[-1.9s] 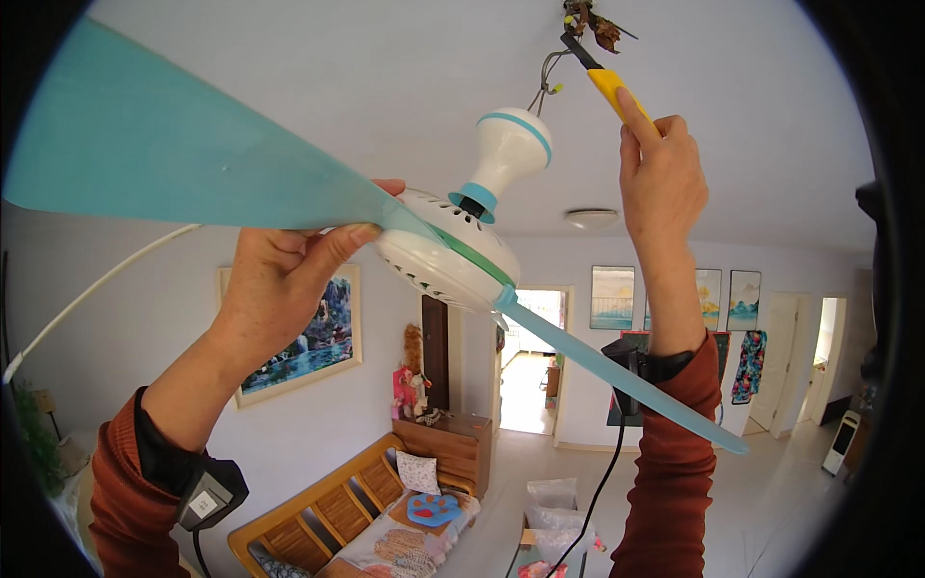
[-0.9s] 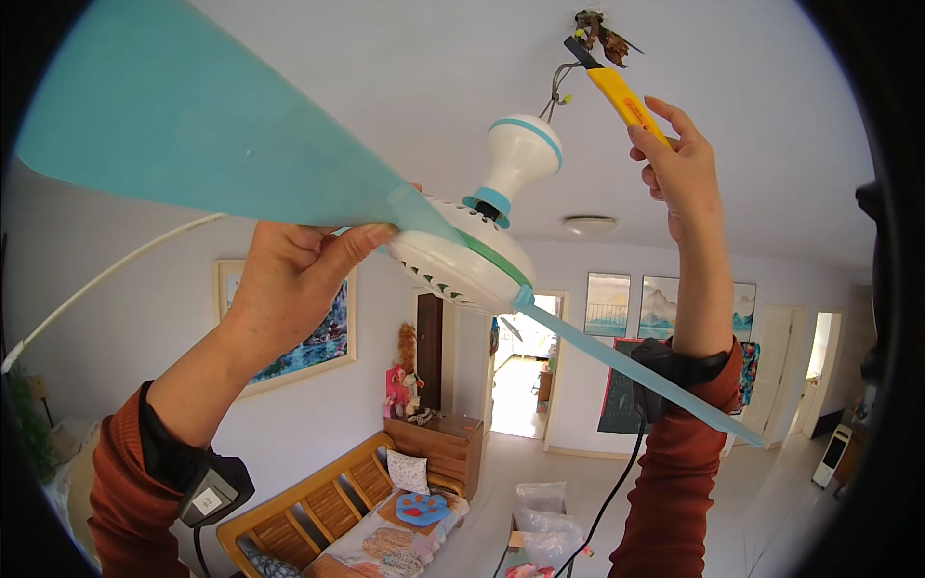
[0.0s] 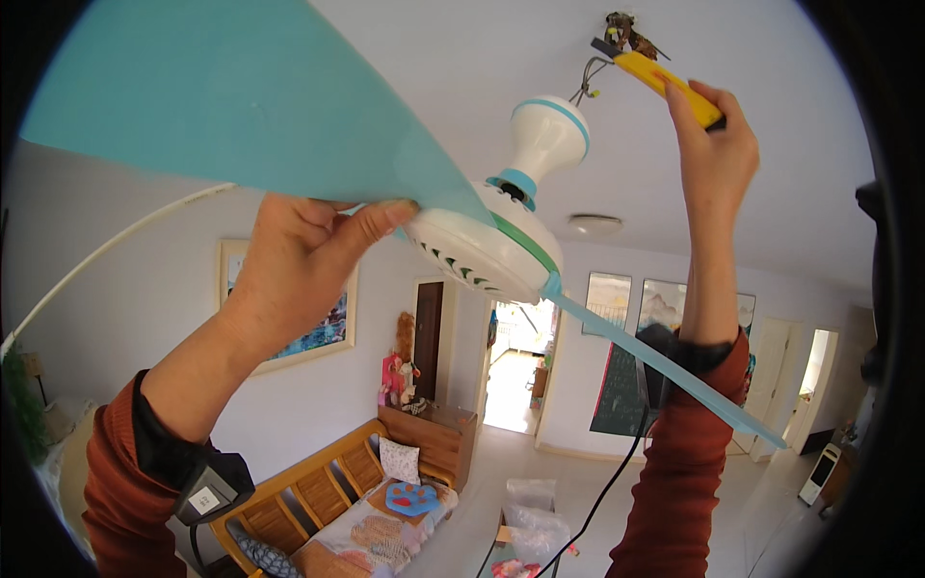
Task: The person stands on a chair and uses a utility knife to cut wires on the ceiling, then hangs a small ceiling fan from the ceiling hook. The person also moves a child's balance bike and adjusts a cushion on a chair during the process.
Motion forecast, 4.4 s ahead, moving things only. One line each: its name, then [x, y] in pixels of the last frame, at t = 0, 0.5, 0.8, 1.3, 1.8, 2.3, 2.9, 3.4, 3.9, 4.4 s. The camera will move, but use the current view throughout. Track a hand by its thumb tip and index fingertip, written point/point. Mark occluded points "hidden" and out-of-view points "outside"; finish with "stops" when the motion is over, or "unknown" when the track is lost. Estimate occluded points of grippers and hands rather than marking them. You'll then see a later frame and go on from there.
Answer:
small white ceiling fan with light blue blades: [484, 243] [480, 238] [477, 239] [483, 245] [485, 246] [497, 250] [491, 231] [491, 232] [498, 230] [502, 233]
yellow and black utility knife: [665, 84] [664, 85] [660, 83] [645, 84] [653, 95] [674, 92] [655, 118] [642, 98] [640, 93] [631, 83]
left hand: [404, 216]/[422, 190] [394, 206]/[415, 185] [392, 211]/[413, 187] [403, 218]/[423, 196] [403, 217]/[424, 196] [411, 221]/[431, 202] [415, 202]/[434, 185] [404, 202]/[426, 183] [415, 196]/[440, 167] [398, 193]/[419, 167]
right hand: [671, 84]/[689, 85] [685, 91]/[701, 99] [675, 95]/[695, 102] [660, 105]/[669, 79] [669, 121]/[675, 92] [699, 122]/[704, 95] [678, 137]/[664, 116] [652, 129]/[652, 103] [641, 125]/[653, 89] [625, 131]/[645, 93]

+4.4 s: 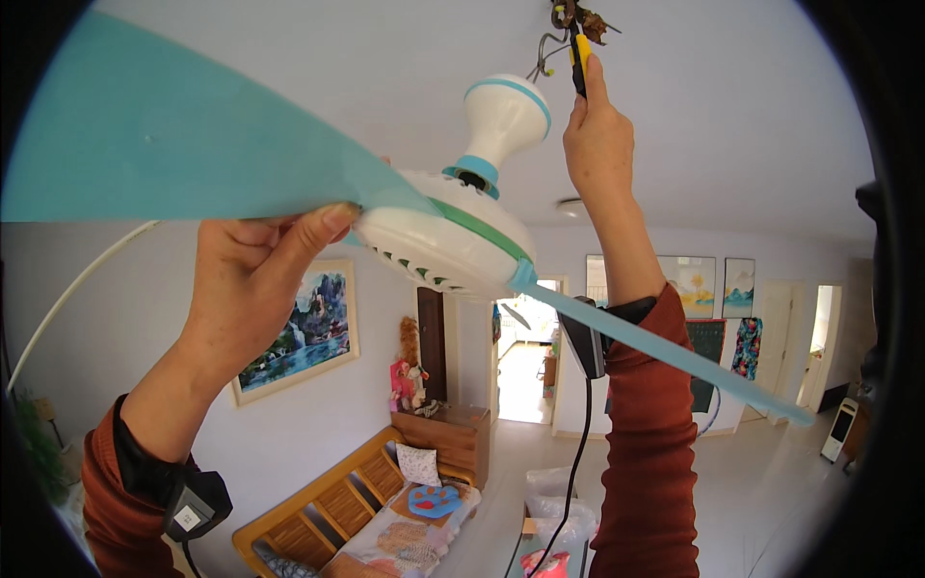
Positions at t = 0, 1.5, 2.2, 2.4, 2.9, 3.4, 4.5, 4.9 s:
small white ceiling fan with light blue blades: [445, 236] [403, 217] [418, 188] [434, 209] [431, 378] [374, 491] [301, 552] [293, 562]
yellow and black utility knife: [581, 62] [625, 52] [621, 65] [630, 87] [616, 97] [422, 218] [283, 372] [247, 343]
left hand: [339, 213]/[359, 185] [318, 200]/[344, 169] [327, 150]/[350, 131] [335, 168]/[358, 147] [335, 388]/[353, 348] [244, 524]/[230, 483] [260, 427]/[259, 407] [211, 438]/[217, 425]
right hand: [582, 112]/[598, 70] [582, 37]/[580, 41] [595, 41]/[592, 45] [604, 63]/[599, 66] [577, 91]/[570, 97] [395, 235]/[396, 242] [281, 418]/[282, 416] [265, 380]/[265, 367]

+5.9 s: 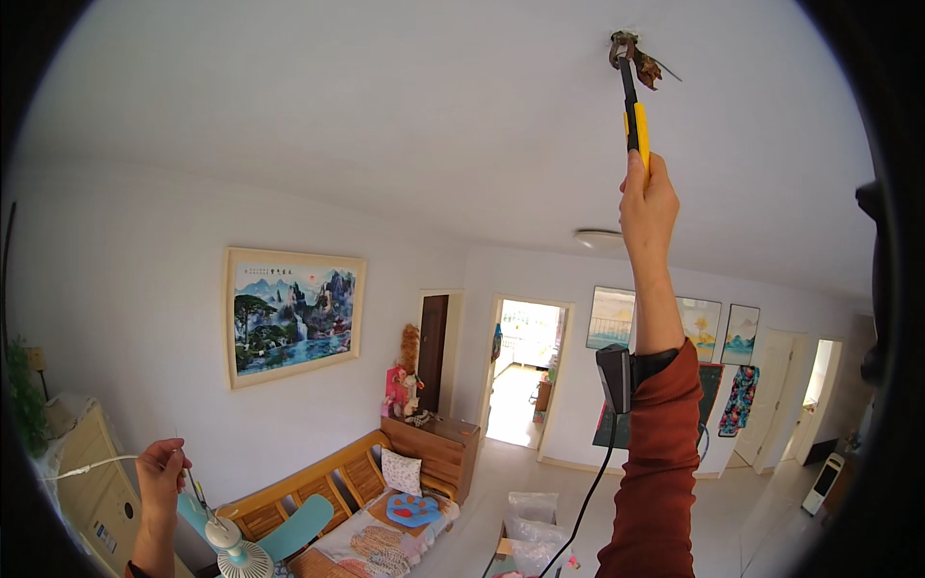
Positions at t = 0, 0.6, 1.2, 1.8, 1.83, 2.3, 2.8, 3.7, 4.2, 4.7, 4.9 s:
small white ceiling fan with light blue blades: [244, 561] [228, 565] [231, 563] outside outside [211, 575] outside outside hidden hidden hidden
yellow and black utility knife: [636, 126] [612, 147] [618, 135] [531, 215] [528, 220] [450, 362] [401, 474] [410, 531] [372, 561] outside outside
left hand: [176, 452]/[181, 446] [170, 452]/[174, 446] [168, 452]/[172, 447] [162, 467]/[166, 462] [162, 470]/[165, 464] [153, 497]/[157, 490] [159, 559]/[161, 555] unknown
right hand: [632, 155]/[628, 166] [614, 158]/[598, 147] [621, 143]/[604, 150] [553, 237]/[539, 233] [550, 241]/[537, 239] [460, 369]/[450, 371] [408, 472]/[401, 479] [413, 530]/[413, 538] [375, 561]/[377, 569] outside outside

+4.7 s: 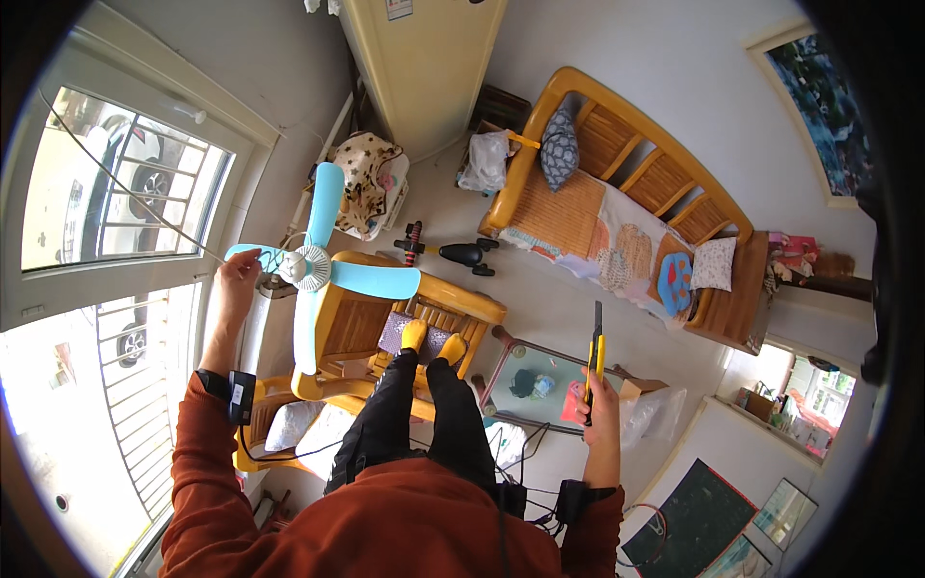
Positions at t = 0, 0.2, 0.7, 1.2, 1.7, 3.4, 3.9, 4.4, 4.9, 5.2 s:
small white ceiling fan with light blue blades: [308, 267] [306, 259] [340, 261] [364, 284] [371, 278] [339, 251] [343, 239] [340, 233] [359, 236] [365, 270]
yellow and black utility knife: [596, 363] [557, 338] [354, 240] [381, 254] [378, 280] [570, 340] [579, 371] [594, 397] [555, 381] [565, 404]
left hand: [256, 263]/[259, 252] [267, 268]/[268, 262] [309, 278]/[309, 275] [332, 285]/[337, 268] [357, 306]/[372, 298] [277, 261]/[284, 261] [294, 239]/[300, 239] [284, 220]/[289, 217] [301, 224]/[305, 217] [309, 245]/[314, 242]
right hand: [591, 373]/[585, 374] [540, 355]/[545, 357] [347, 284]/[354, 268] [370, 291]/[380, 282] [372, 306]/[378, 298] [555, 351]/[552, 355] [567, 378]/[564, 379] [580, 401]/[577, 403] [547, 385]/[545, 386] [555, 407]/[553, 407]

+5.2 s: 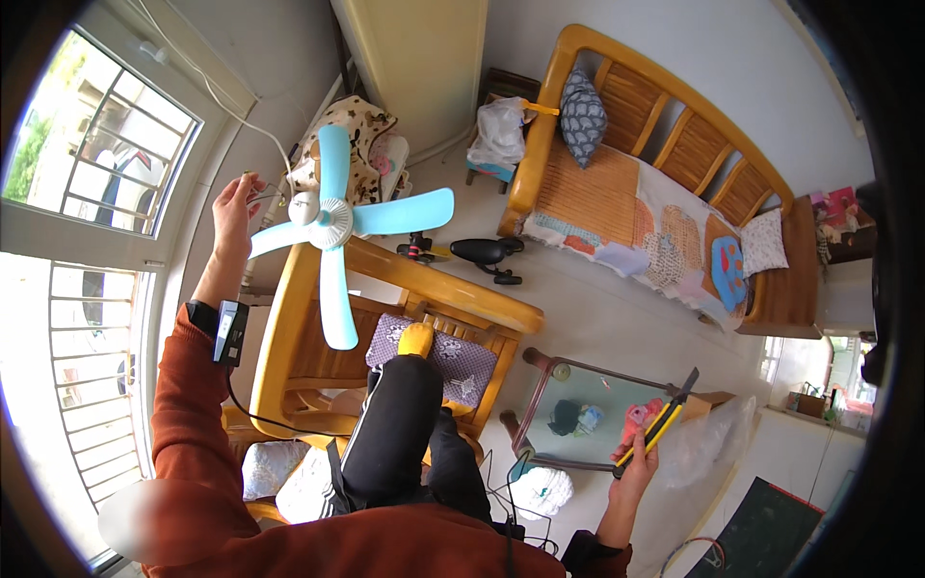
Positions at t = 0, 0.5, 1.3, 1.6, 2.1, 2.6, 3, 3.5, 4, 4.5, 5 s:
small white ceiling fan with light blue blades: [328, 223] [306, 273] [317, 264] [330, 224] [319, 102] [453, 59] [566, 93] [538, 75] [545, 89] [480, 43] [467, 87]
yellow and black utility knife: [658, 423] [673, 473] [747, 432] [746, 222] [778, 50] [682, 20] [684, 32] [684, 25] [687, 34] [673, 29] [651, 23]
left hand: [245, 176]/[256, 177] [217, 216]/[226, 214] [212, 196]/[222, 193] [225, 185]/[235, 187] [224, 87]/[234, 97] [344, 34]/[347, 42] [482, 48]/[483, 60] [505, 61]/[499, 68] [503, 76]/[498, 76] [461, 46]/[452, 48] [413, 68]/[405, 69]
right hand: [643, 431]/[639, 432] [657, 479]/[654, 476] [734, 436]/[727, 436] [735, 238]/[729, 232] [772, 60]/[767, 61] [688, 31]/[684, 31] [688, 41]/[685, 43] [690, 37]/[687, 37] [693, 43]/[692, 45] [680, 39]/[679, 42] [659, 34]/[659, 37]

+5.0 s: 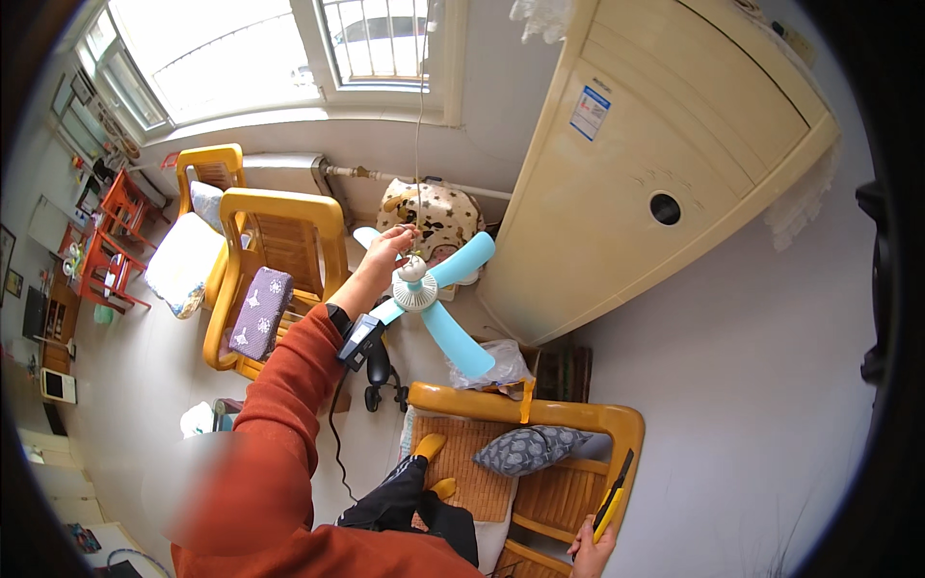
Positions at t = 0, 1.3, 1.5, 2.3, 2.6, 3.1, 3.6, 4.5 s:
small white ceiling fan with light blue blades: [415, 289] [390, 278] [414, 260] [428, 226] [435, 204] [450, 224] [441, 210] [437, 212]
yellow and black utility knife: [608, 507] [617, 446] [609, 448] [590, 455] [586, 456] [580, 457] [573, 449] [574, 445]
left hand: [409, 232]/[416, 227] [363, 211]/[373, 216] [392, 209]/[397, 212] [430, 163]/[435, 169] [434, 152]/[436, 154] [444, 170]/[448, 172] [435, 167]/[438, 171] [411, 192]/[411, 200]
right hand: [589, 519]/[588, 519] [603, 465]/[603, 462] [596, 466]/[597, 463] [581, 463]/[579, 474] [574, 465]/[575, 475] [570, 465]/[569, 477] [562, 458]/[564, 470] [563, 456]/[564, 461]

